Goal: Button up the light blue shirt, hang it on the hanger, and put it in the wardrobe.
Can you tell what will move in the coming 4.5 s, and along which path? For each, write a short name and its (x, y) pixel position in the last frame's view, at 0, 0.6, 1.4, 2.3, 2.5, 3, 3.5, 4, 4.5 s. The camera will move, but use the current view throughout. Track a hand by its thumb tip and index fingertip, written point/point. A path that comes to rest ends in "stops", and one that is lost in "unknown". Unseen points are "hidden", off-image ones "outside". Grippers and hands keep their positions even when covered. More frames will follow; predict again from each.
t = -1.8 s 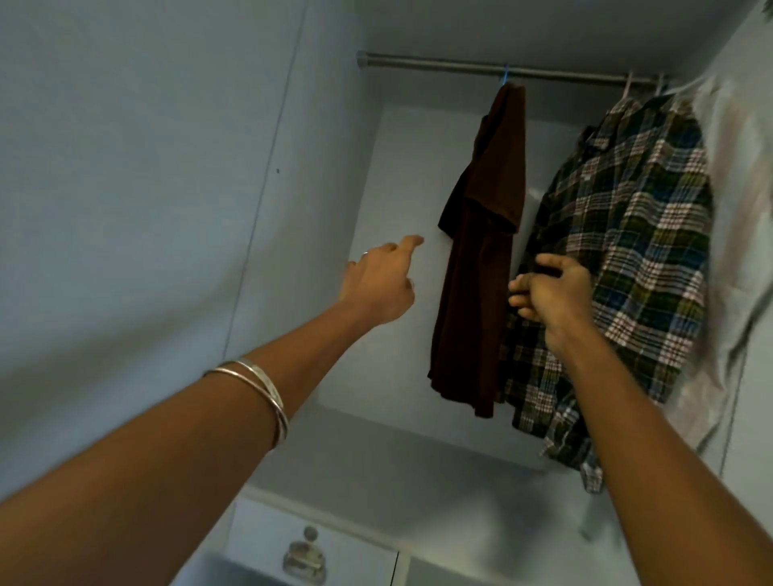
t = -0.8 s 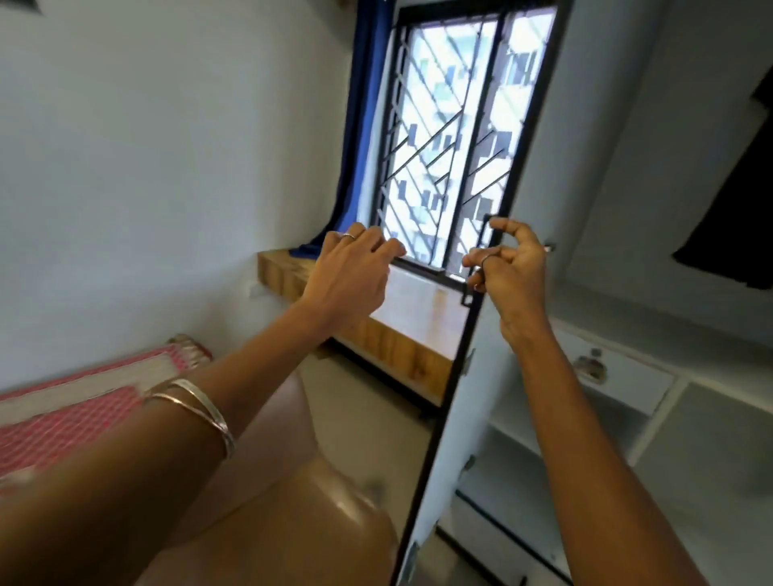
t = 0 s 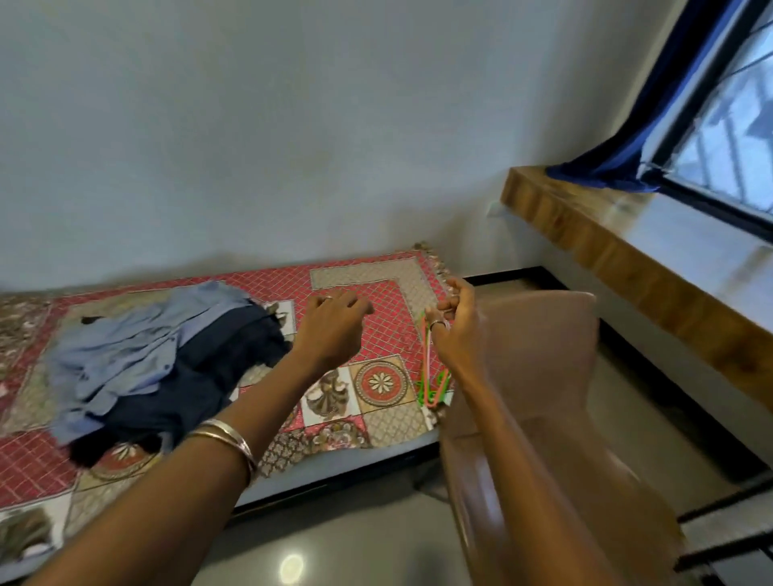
light blue button-up shirt: (133, 348) (133, 348) (139, 329) (140, 313) (142, 310) (123, 305) (83, 245) (83, 177) (100, 162)
left hand: (355, 316)/(368, 306) (242, 337)/(248, 326) (188, 335)/(176, 318) (138, 314)/(144, 309) (132, 276)/(128, 281) (178, 283)/(173, 283) (124, 161)/(112, 165) outside (87, 44)/(107, 38)
right hand: (427, 306)/(442, 280) (295, 325)/(304, 317) (232, 360)/(238, 360) (189, 292)/(186, 293) (182, 276)/(176, 278) (136, 309)/(151, 305) (210, 228)/(223, 212) (184, 129)/(174, 132) outside

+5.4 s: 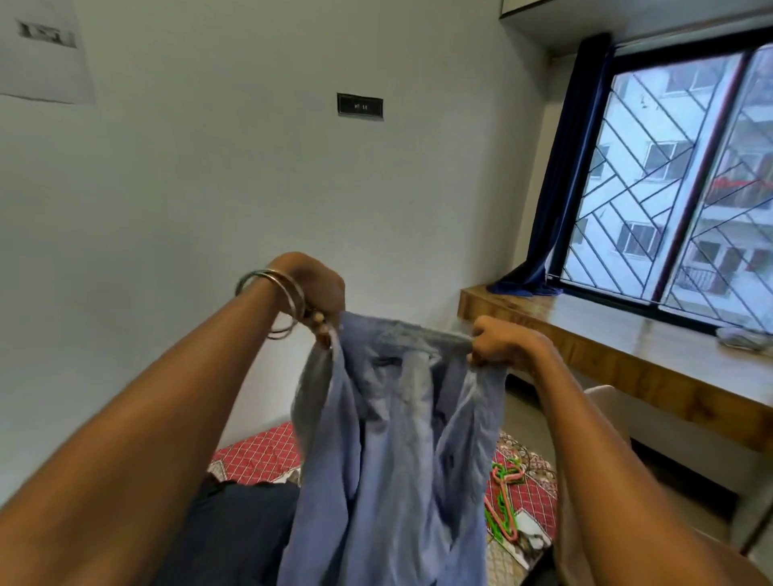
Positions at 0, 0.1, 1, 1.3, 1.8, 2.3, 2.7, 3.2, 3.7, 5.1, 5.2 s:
light blue button-up shirt: (393, 465) (388, 477) (379, 493) (374, 458) (368, 497) (364, 519) (369, 508) (373, 527) stops
left hand: (344, 320)/(341, 330) (356, 318)/(349, 332) (347, 360)/(345, 357) (363, 377)/(347, 352) (341, 573)/(330, 577) outside (346, 575)/(349, 578) outside outside outside outside
right hand: (475, 356)/(473, 358) (457, 369)/(457, 369) (445, 365)/(438, 367) (413, 374)/(428, 353) outside outside outside outside outside outside outside

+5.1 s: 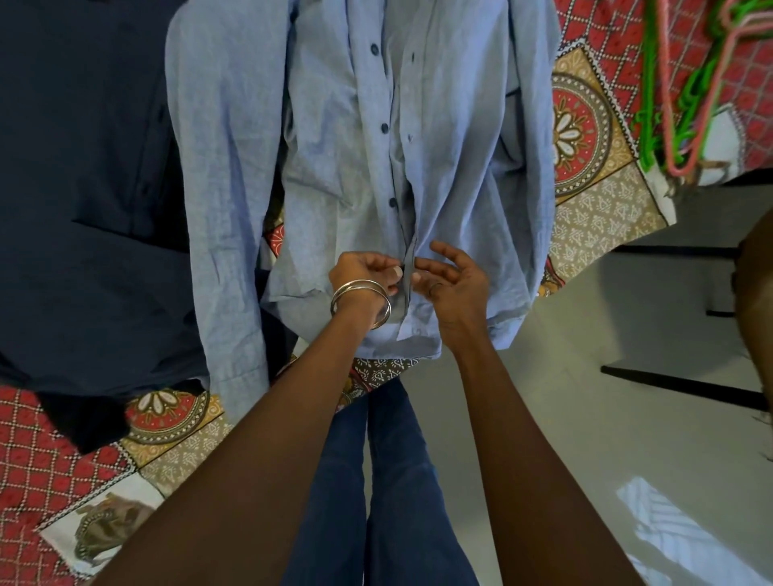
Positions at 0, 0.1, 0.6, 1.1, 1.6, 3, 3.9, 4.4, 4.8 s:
left hand: (401, 273)/(399, 267) (401, 275)/(400, 270) (398, 272)/(396, 258) (402, 268)/(398, 261) (397, 263)/(396, 260) (390, 267)/(383, 245) (363, 269)/(378, 256) (385, 202)/(387, 197) (385, 210)/(386, 213)
right hand: (420, 278)/(432, 249) (420, 284)/(430, 253) (413, 278)/(419, 246) (404, 275)/(412, 250) (410, 275)/(417, 263) (406, 272)/(405, 265) (407, 299)/(403, 270) (399, 216)/(411, 206) (407, 213)/(408, 210)

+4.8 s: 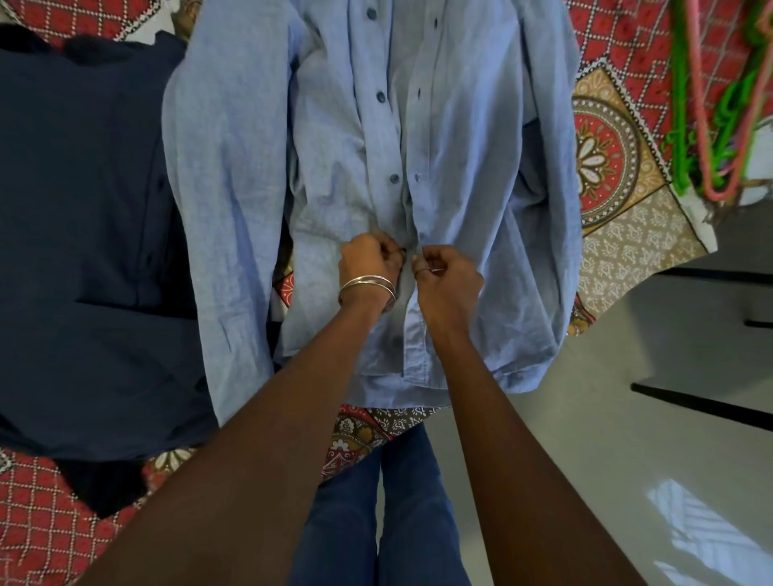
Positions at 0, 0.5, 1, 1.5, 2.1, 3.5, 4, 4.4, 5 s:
light blue button-up shirt: (393, 184) (390, 180) (396, 177) (389, 188) (396, 190) (396, 215) (383, 231) (382, 221) (379, 203)
left hand: (396, 251)/(398, 253) (398, 253)/(399, 250) (401, 245)/(408, 252) (396, 251)/(397, 248) (412, 248)/(409, 255) (300, 392)/(313, 363) (332, 379)/(329, 382) (313, 251)/(339, 234) (370, 253)/(365, 247)
right hand: (420, 256)/(421, 251) (417, 248)/(411, 247) (415, 258)/(417, 254) (415, 258)/(408, 261) (424, 256)/(423, 264) (513, 395)/(505, 387) (443, 386)/(427, 378) (378, 273)/(373, 275) (391, 263)/(392, 263)

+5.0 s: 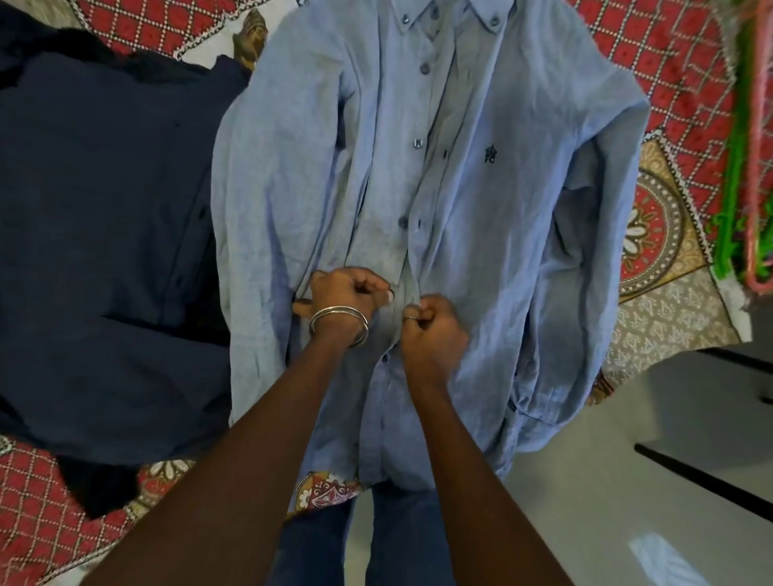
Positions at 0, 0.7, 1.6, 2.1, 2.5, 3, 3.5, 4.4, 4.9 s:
left hand: (397, 296)/(393, 290) (388, 287)/(382, 288) (392, 290)/(389, 293) (396, 278)/(387, 286) (368, 273)/(376, 282) (352, 243)/(363, 242) (402, 221)/(401, 211) stops
right hand: (417, 308)/(418, 308) (412, 303)/(410, 291) (399, 296)/(387, 293) (380, 296)/(386, 296) (394, 292)/(387, 295) (406, 234)/(425, 238) (448, 235)/(448, 234) (415, 221)/(413, 223) (412, 221)/(411, 222)

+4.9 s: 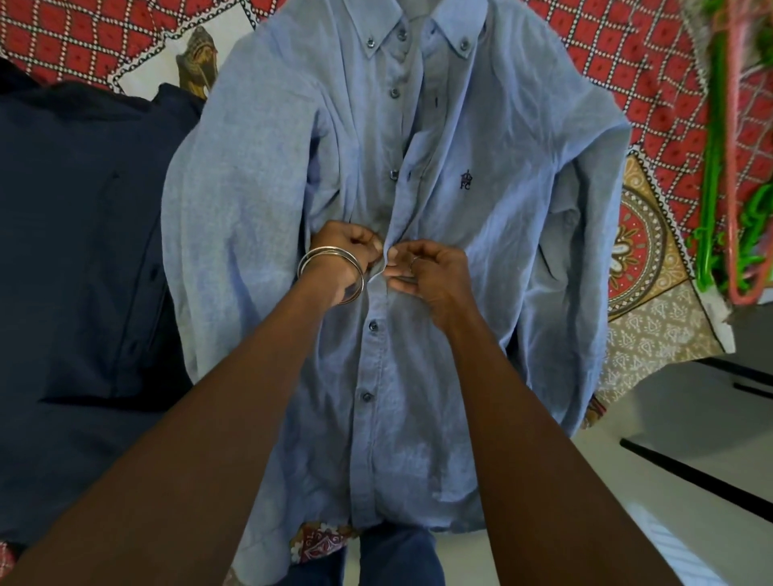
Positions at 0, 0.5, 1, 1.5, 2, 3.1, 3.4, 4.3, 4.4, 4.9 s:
left hand: (377, 248)/(384, 247) (397, 231)/(382, 259) (378, 249)/(377, 245) (376, 250)/(379, 244) (349, 185)/(375, 161) (393, 175)/(397, 168) (393, 175)/(397, 170) (383, 170)/(379, 156) (388, 165)/(385, 149) (350, 169)/(339, 137)
right hand: (392, 255)/(391, 256) (390, 250)/(390, 248) (375, 262)/(381, 256) (395, 259)/(384, 263) (404, 192)/(430, 172) (413, 180)/(405, 175) (417, 182)/(404, 177) (399, 177)/(397, 182) (411, 178)/(402, 179) (455, 198)/(455, 165)

